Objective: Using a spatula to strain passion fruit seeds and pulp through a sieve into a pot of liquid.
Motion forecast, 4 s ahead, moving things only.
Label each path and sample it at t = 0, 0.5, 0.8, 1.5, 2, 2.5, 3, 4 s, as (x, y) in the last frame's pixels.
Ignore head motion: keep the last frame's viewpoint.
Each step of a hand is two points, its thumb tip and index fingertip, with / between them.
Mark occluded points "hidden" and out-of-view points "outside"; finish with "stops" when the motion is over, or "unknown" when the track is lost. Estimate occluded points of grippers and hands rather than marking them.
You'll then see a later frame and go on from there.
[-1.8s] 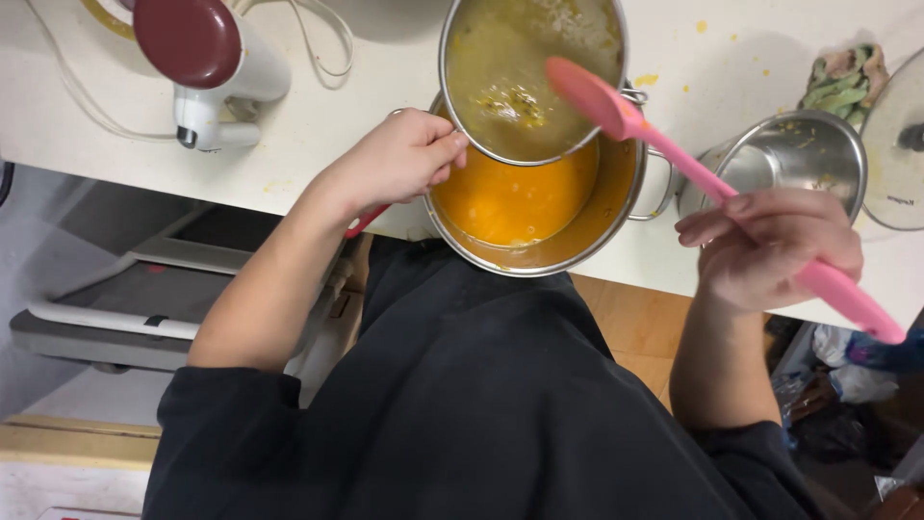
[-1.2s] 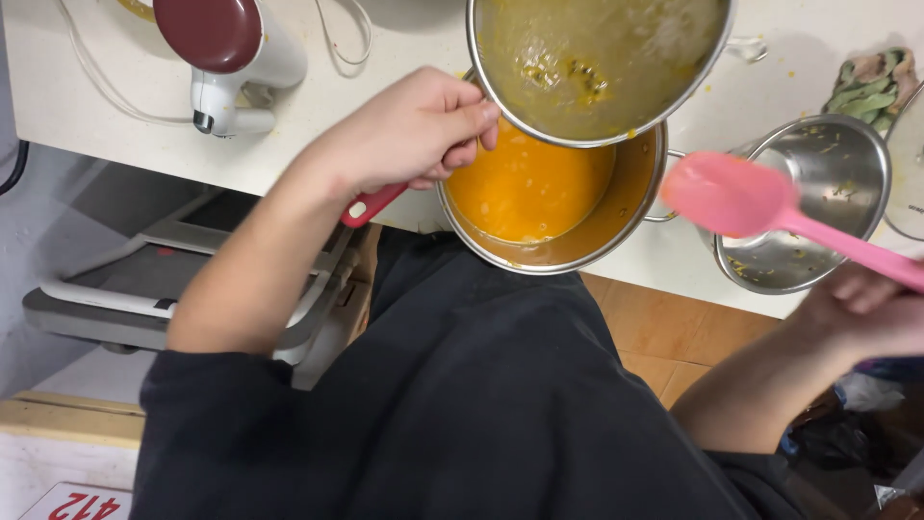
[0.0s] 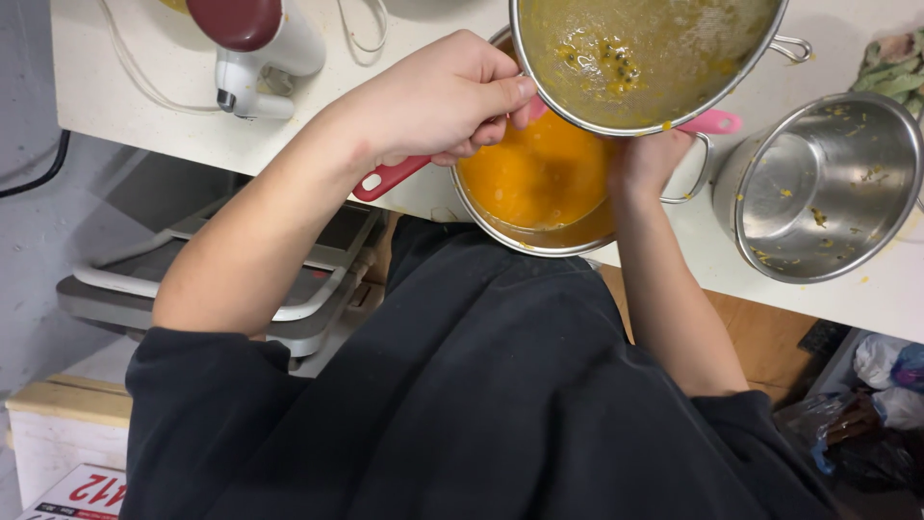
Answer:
metal mesh sieve with red handle: (638, 46) (631, 47) (628, 46) (629, 51) (627, 54) (626, 58) (617, 100) (613, 140)
pink silicone spatula: (693, 123) (681, 124) (677, 126) (569, 122) (572, 128) (591, 141) (734, 181) (712, 156)
left hand: (537, 82)/(513, 129) (530, 83)/(513, 131) (529, 84)/(507, 131) (529, 84)/(509, 135) (528, 85)/(506, 132) (528, 91)/(507, 135) (534, 93)/(515, 134) (511, 110)/(516, 134)
right hand: (655, 90)/(657, 82) (630, 94)/(631, 86) (622, 97)/(616, 91) (624, 106)/(616, 104) (621, 114)/(604, 112) (661, 123)/(636, 126) (824, 192)/(794, 198) (680, 158)/(675, 161)

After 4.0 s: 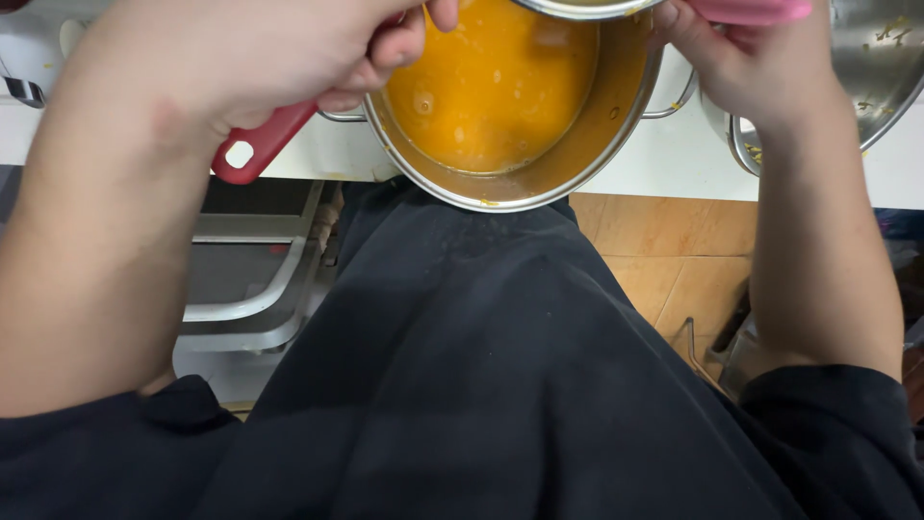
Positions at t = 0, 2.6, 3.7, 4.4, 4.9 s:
metal mesh sieve with red handle: (580, 6) outside (610, 0) (603, 6) (597, 4)
pink silicone spatula: (729, 9) hidden (560, 59) (549, 66) (560, 65)
left hand: outside/(428, 25) outside/(447, 36) (460, 8)/(449, 54) (455, 5)/(448, 53) (452, 5)/(446, 49)

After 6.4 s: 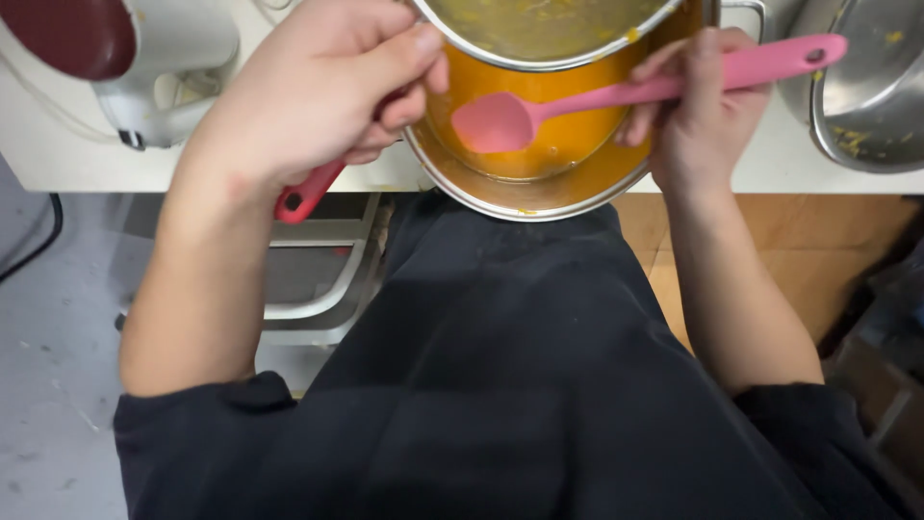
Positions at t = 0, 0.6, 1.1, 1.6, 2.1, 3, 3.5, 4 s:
metal mesh sieve with red handle: (541, 22) (526, 36) (521, 40) (528, 41) (528, 41) (524, 38) (532, 33) outside
pink silicone spatula: (642, 90) (569, 94) (587, 100) (611, 114) (627, 129) (636, 105) (610, 91) (746, 125)
left hand: (430, 33)/(427, 87) (432, 38)/(429, 99) (427, 34)/(425, 96) (429, 37)/(426, 94) (428, 41)/(425, 95) (421, 43)/(422, 98) (427, 39)/(423, 94) (408, 38)/(408, 92)
right hand: (713, 37)/(692, 59) (582, 58)/(571, 60) (606, 58)/(597, 55) (639, 64)/(623, 85) (671, 79)/(653, 108) (700, 35)/(664, 63) (695, 15)/(662, 56) outside/(884, 91)

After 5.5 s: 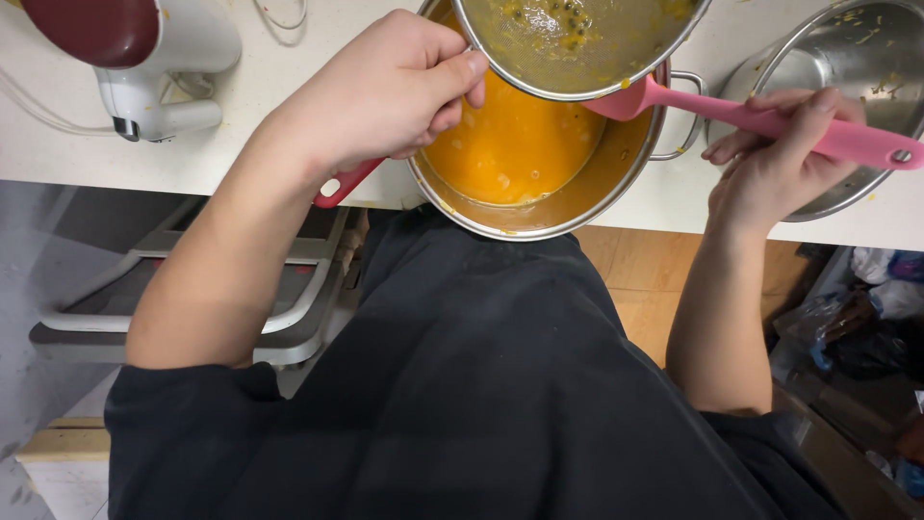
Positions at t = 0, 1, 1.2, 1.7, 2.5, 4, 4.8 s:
pink silicone spatula: (736, 114) (623, 94) (620, 93) (612, 95) (547, 90) (567, 106) (577, 147)
left hand: (482, 58)/(470, 111) (476, 58)/(464, 109) (475, 59)/(464, 110) (473, 62)/(459, 117) (470, 61)/(458, 114) (467, 60)/(455, 115) (462, 56)/(453, 107)
right hand: (833, 99)/(796, 113) (678, 61)/(656, 71) (675, 59)/(652, 71) (661, 60)/(637, 66) (617, 61)/(593, 69) (629, 78)/(606, 91) (687, 122)/(654, 137)

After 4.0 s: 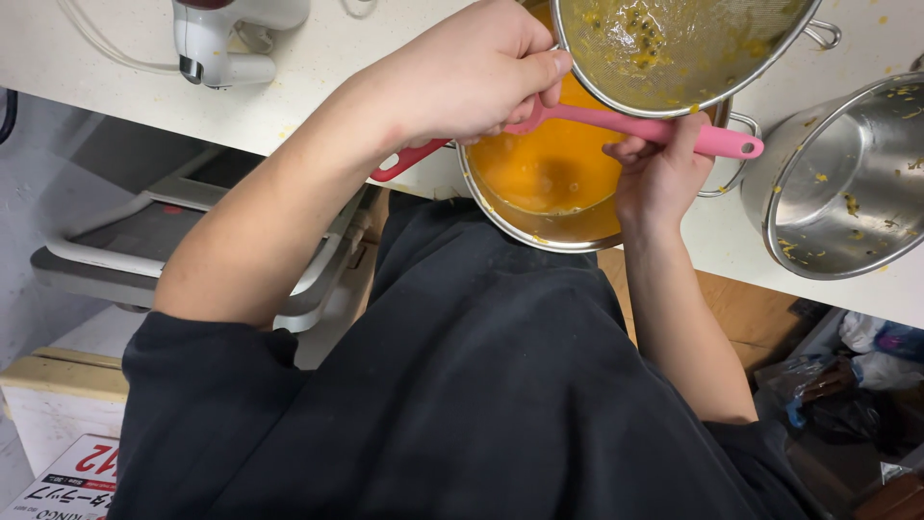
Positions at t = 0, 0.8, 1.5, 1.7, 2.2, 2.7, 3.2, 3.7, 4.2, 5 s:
pink silicone spatula: (624, 123) (624, 165) (814, 215) (853, 222) (742, 196) (626, 138) (604, 138) (621, 135) (607, 137) (603, 146)
left hand: (566, 57)/(538, 110) (561, 52)/(538, 101) (561, 99)/(533, 143) (554, 103)/(528, 144) (570, 52)/(545, 104) (566, 49)/(542, 99) stops
right hand: (693, 107)/(666, 115) (740, 160)/(704, 168) outside outside (840, 215)/(808, 214) (684, 117)/(664, 126) (659, 111)/(640, 122) (674, 108)/(654, 120) (654, 106)/(632, 116) (642, 114)/(626, 125)

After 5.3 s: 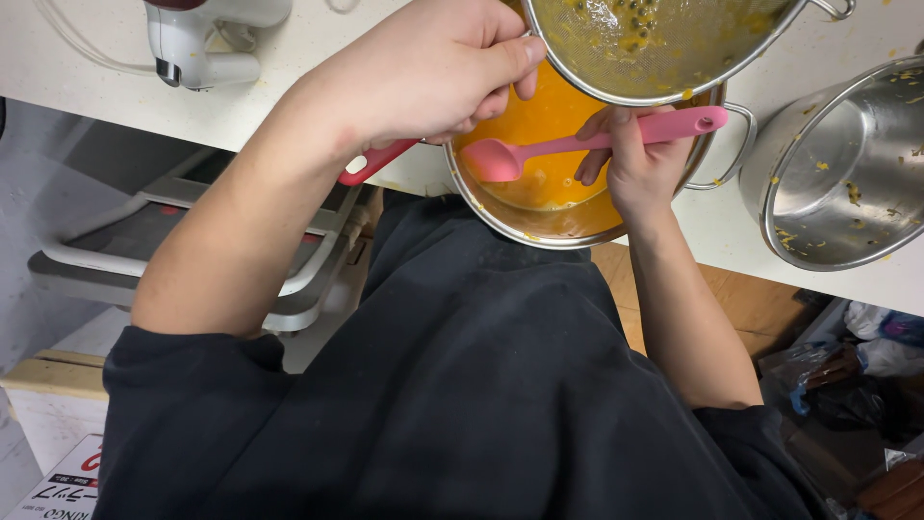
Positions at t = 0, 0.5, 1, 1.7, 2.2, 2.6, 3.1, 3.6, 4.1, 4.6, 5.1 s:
metal mesh sieve with red handle: (653, 33) (650, 35) (651, 39) (649, 41) (646, 48) (648, 50) (651, 48) (649, 43) (627, 13) (653, 10) (632, 49)
pink silicone spatula: (589, 142) (613, 138) (618, 134) (605, 145) (617, 163) (661, 170) (667, 145) (661, 139) (710, 173) (845, 142) (704, 202)
left hand: (537, 45)/(515, 96) (537, 44)/(514, 96) (540, 45)/(514, 98) (537, 46)/(512, 100) (539, 46)/(513, 100) (539, 50)/(515, 103) (542, 52)/(517, 104) (541, 52)/(517, 102) (524, 51)/(506, 102) (536, 68)/(513, 116) (532, 61)/(510, 110)
right hand: (622, 103)/(602, 118) (656, 104)/(641, 113) (654, 97)/(631, 108) (631, 103)/(619, 106) (636, 131)/(627, 149) (708, 134)/(688, 161) (742, 79)/(707, 113) (737, 72)/(697, 98) (858, 134)/(824, 148) outside (807, 216)/(770, 207)

